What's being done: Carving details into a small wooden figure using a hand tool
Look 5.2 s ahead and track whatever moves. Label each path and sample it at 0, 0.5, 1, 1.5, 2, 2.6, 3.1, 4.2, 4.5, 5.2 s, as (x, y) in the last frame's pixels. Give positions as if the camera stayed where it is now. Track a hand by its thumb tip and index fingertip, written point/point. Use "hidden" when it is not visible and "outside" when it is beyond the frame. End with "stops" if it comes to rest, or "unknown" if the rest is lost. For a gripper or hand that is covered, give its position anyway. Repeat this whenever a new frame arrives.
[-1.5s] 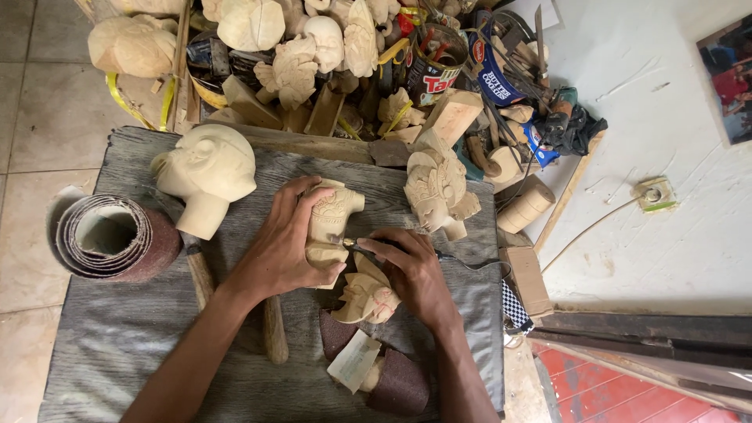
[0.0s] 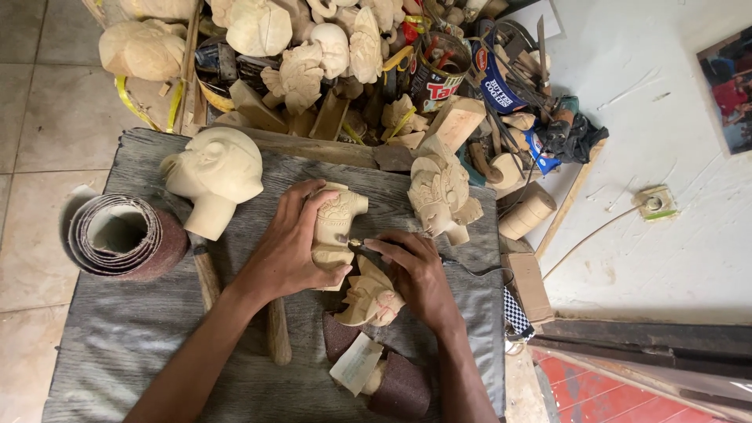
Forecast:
carved wooden torso figure: (334, 231) (334, 232) (331, 231) (332, 231) (337, 222) stops
black corded rotary carving tool: (394, 250) (394, 251) (402, 243) (400, 241) (376, 244) (387, 232) (394, 237) (392, 240) stops
left hand: (340, 278)/(334, 196) (343, 281)/(337, 195) (341, 292)/(316, 184) (346, 286)/(313, 184) (352, 271)/(325, 174) (359, 264)/(330, 171) (358, 263)/(331, 173) (353, 264)/(332, 173) stops
right hand: (385, 254)/(367, 243) (384, 255)/(368, 241) (401, 244)/(397, 221) (393, 247)/(389, 215) (375, 243)/(364, 216) (380, 245)/(370, 219) (384, 245)/(366, 231) (385, 249)/(363, 235) (388, 249)/(365, 237) (387, 250)/(371, 238)

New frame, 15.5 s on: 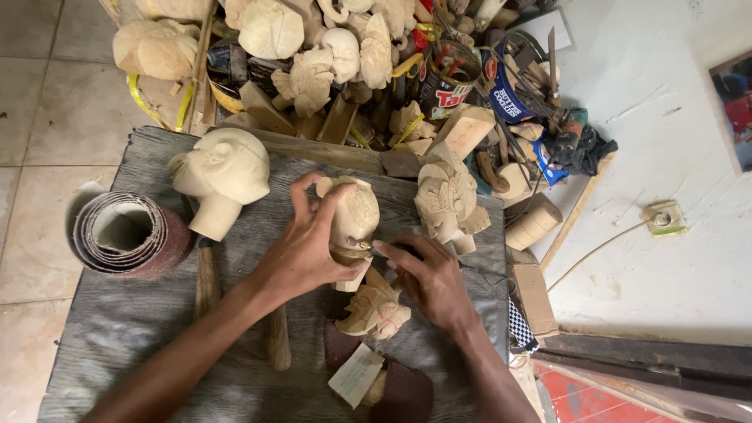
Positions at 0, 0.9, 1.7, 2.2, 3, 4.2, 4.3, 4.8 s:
carved wooden torso figure: (353, 227) (355, 227) (348, 228) (350, 229) (347, 244) stops
black corded rotary carving tool: (404, 254) (407, 253) (405, 249) (406, 245) stops
left hand: (361, 268)/(351, 188) (358, 270)/(344, 172) (358, 271)/(345, 177) (365, 275)/(353, 171) (342, 294)/(368, 188) (339, 298)/(372, 195) (342, 297)/(371, 193) (347, 293)/(366, 190)
right hand: (392, 261)/(378, 247) (396, 260)/(380, 245) (396, 256)/(380, 240) (401, 249)/(380, 233) (403, 252)/(381, 240) (408, 245)/(386, 235) (407, 246)/(382, 237) (403, 250)/(379, 240)

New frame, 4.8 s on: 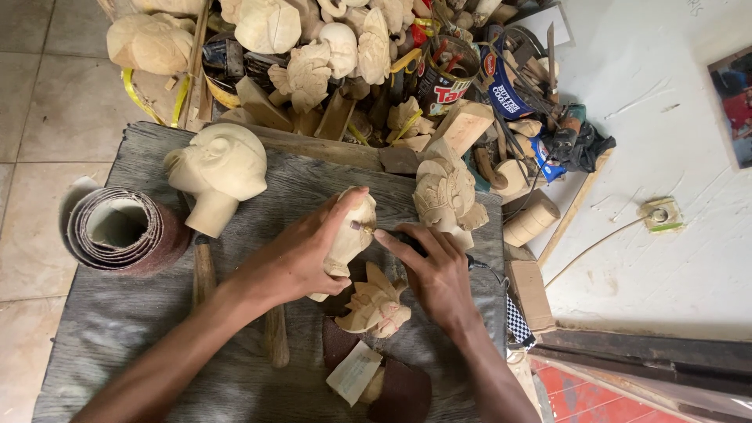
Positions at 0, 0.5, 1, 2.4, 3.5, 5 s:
carved wooden torso figure: (345, 240) (346, 239) (349, 239) (349, 237) (332, 220) (335, 218)
left hand: (345, 290)/(365, 187) (353, 293)/(363, 183) (361, 294)/(358, 190) (369, 283)/(355, 180) (355, 263)/(332, 162) (354, 261)/(333, 165)
right hand: (401, 247)/(378, 237) (399, 246)/(375, 233) (400, 246)/(377, 235) (396, 247)/(370, 237) (389, 241)/(369, 224) (386, 249)/(368, 235)

